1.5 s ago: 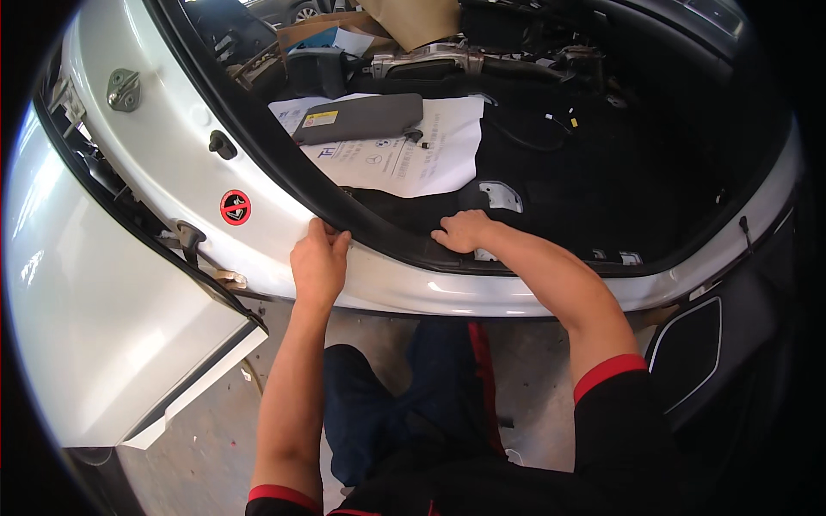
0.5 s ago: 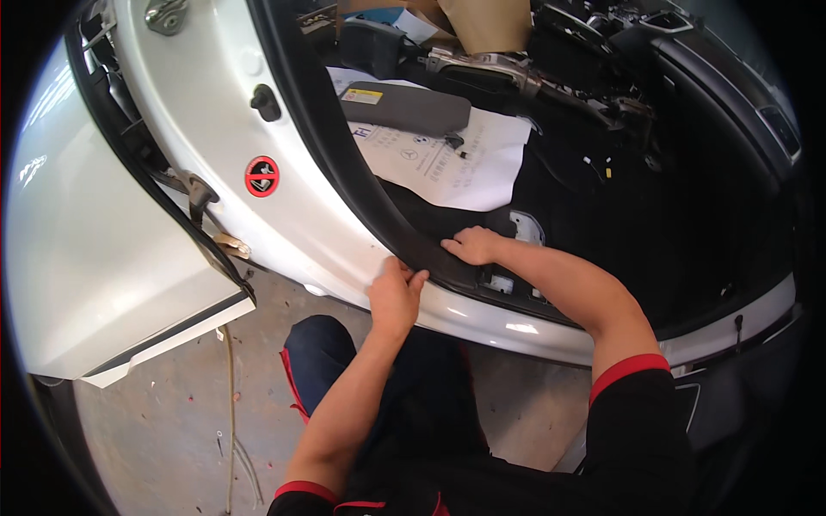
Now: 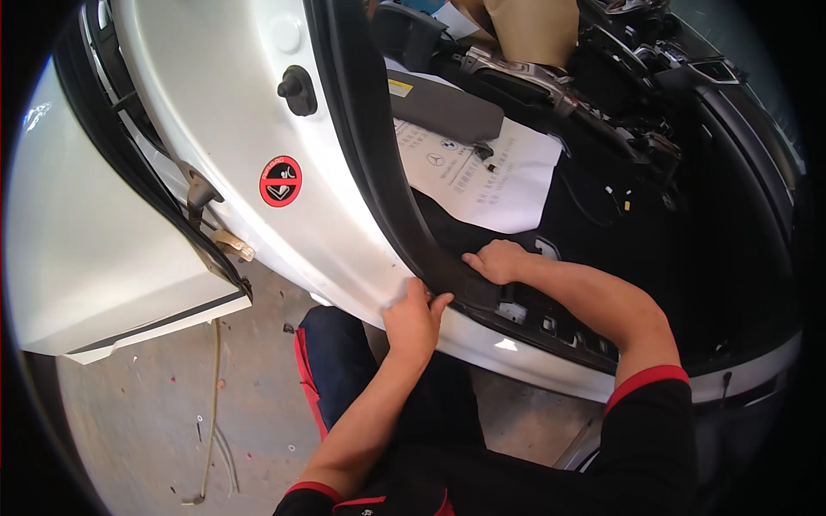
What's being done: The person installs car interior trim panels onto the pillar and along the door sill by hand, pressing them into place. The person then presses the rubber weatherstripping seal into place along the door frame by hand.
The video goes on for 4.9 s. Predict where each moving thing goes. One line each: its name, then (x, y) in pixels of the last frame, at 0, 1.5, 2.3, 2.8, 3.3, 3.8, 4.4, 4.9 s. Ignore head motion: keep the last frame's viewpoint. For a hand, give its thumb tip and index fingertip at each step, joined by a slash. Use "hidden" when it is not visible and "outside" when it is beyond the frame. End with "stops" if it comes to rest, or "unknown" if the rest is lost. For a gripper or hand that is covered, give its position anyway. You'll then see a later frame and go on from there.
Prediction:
black rubber door seal: (405, 261) (364, 237) (354, 222) (332, 133) (344, 137) (342, 149) stops
black plastic pillar trim panel: (387, 174) (389, 118) (389, 118) (363, 98) (357, 79) (337, 86) stops
left hand: (449, 298)/(425, 294) (399, 266)/(384, 265) (379, 278)/(367, 261) (316, 83)/(300, 77) (345, 105)/(321, 119) (265, 139)/(263, 144) (248, 137)/(254, 114) (208, 171)/(212, 131)
right hand: (466, 258)/(488, 270) (469, 284)/(478, 281) (438, 253)/(444, 227) (405, 106)/(406, 75) (379, 96)/(384, 66) (380, 59)/(384, 33) outside unknown

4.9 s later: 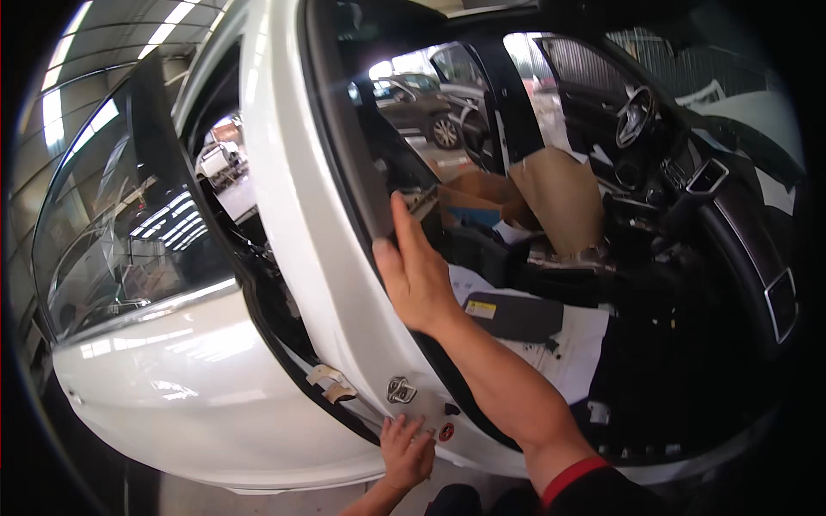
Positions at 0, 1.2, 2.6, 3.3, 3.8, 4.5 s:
right hand: (385, 252)/(408, 198) (480, 422)/(475, 427) (410, 511)/(420, 511) outside outside/(400, 515) (437, 497)/(432, 495)

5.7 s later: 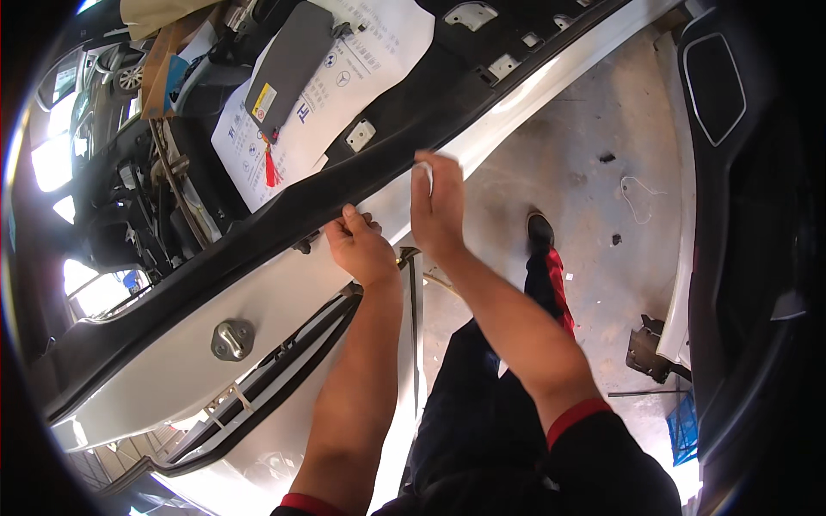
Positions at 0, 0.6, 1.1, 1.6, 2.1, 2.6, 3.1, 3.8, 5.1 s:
black rubber door seal: (354, 204) (359, 203) (360, 206) (366, 195) (375, 193) (378, 192) (384, 189) (386, 184) (392, 176)
left hand: (351, 204)/(359, 210) (364, 201)/(371, 203) (363, 204)/(365, 198) (367, 196)/(372, 202) (368, 198)/(374, 205) (365, 196)/(368, 204) (369, 191)/(374, 203) (377, 184)/(381, 198) (387, 175)/(388, 188)
right hand: (402, 167)/(408, 156) (371, 163)/(366, 146) (363, 135)/(363, 116) (408, 174)/(406, 186) (392, 180)/(389, 193) (386, 181)/(384, 192) (387, 182)/(384, 192) (390, 174)/(385, 180) (401, 164)/(396, 169)

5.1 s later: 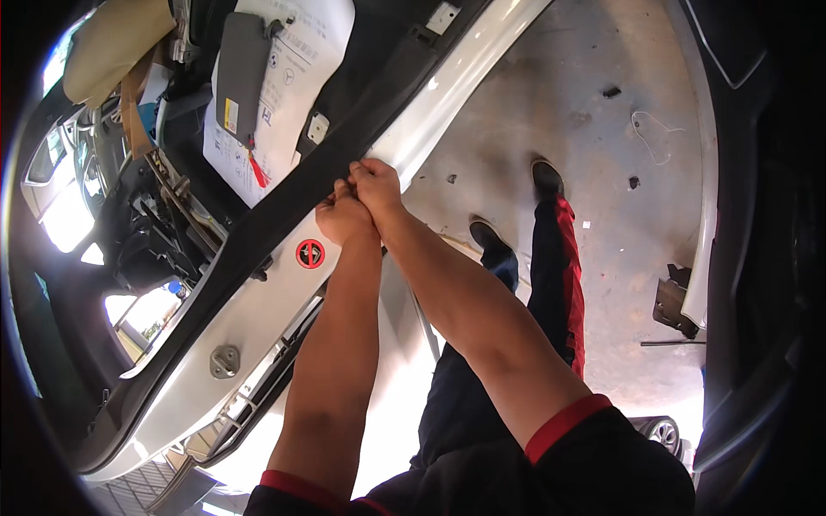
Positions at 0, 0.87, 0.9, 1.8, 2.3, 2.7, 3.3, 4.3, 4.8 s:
black rubber door seal: (338, 184) (348, 180) (349, 179) (366, 169) (385, 168) (387, 160) (366, 169) (315, 211) (298, 227)
left hand: (338, 182)/(344, 192) (348, 170)/(359, 170) (351, 168)/(360, 170) (375, 150)/(389, 153) (398, 134)/(408, 134) (414, 112)/(430, 117) (417, 109)/(429, 113) (293, 225)/(304, 225) (271, 252)/(285, 248)
right hand: (352, 165)/(351, 169) (367, 151)/(364, 155) (368, 150)/(365, 154) (392, 131)/(389, 140) (413, 115)/(412, 124) (436, 104)/(436, 109) (448, 81)/(431, 78) (445, 71)/(427, 65) (448, 69)/(431, 64)

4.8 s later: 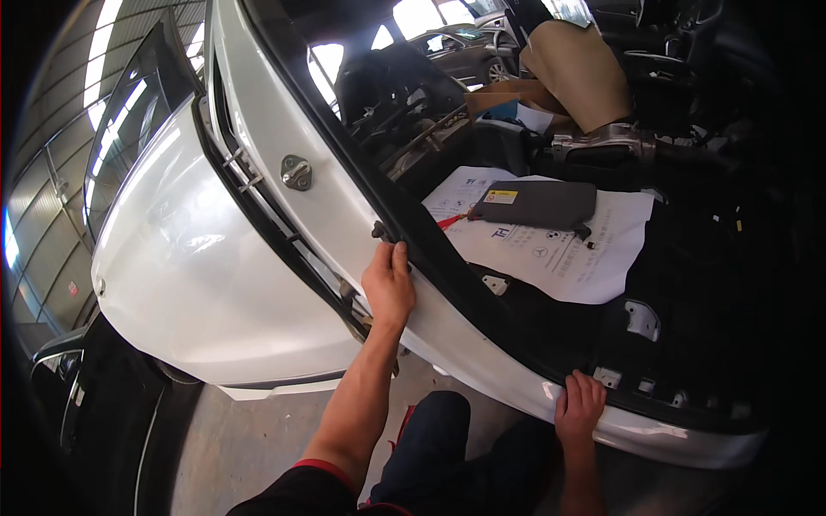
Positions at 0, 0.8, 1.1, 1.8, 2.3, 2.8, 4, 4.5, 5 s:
left hand: (399, 245)/(400, 259) (377, 214)/(374, 224) (363, 205)/(365, 214) (440, 211)/(445, 174) (541, 323)/(555, 295) (338, 68)/(332, 57) (225, 456)/(235, 455) (202, 454)/(214, 458) (194, 457)/(203, 462)
right hand: (565, 395)/(570, 379) (564, 393)/(569, 379) (565, 394)/(570, 380) (565, 391)/(571, 377) (566, 394)/(573, 380) (575, 392)/(581, 381) outside (527, 426)/(538, 440) (429, 195)/(446, 200)

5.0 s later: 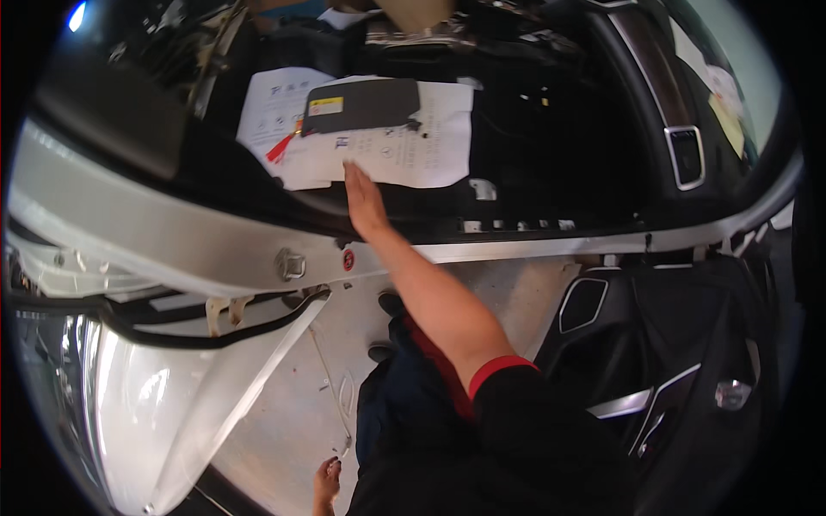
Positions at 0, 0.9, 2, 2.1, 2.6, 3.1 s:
left hand: (335, 463)/(335, 458) (298, 490)/(297, 483) (248, 504)/(252, 501) (230, 503)/(234, 500) (183, 465)/(185, 462) (141, 413)/(144, 407)
right hand: (354, 179)/(354, 167) (387, 355)/(393, 351) (205, 497)/(209, 493) (200, 494)/(202, 490) (168, 475)/(168, 468) (125, 456)/(124, 451)

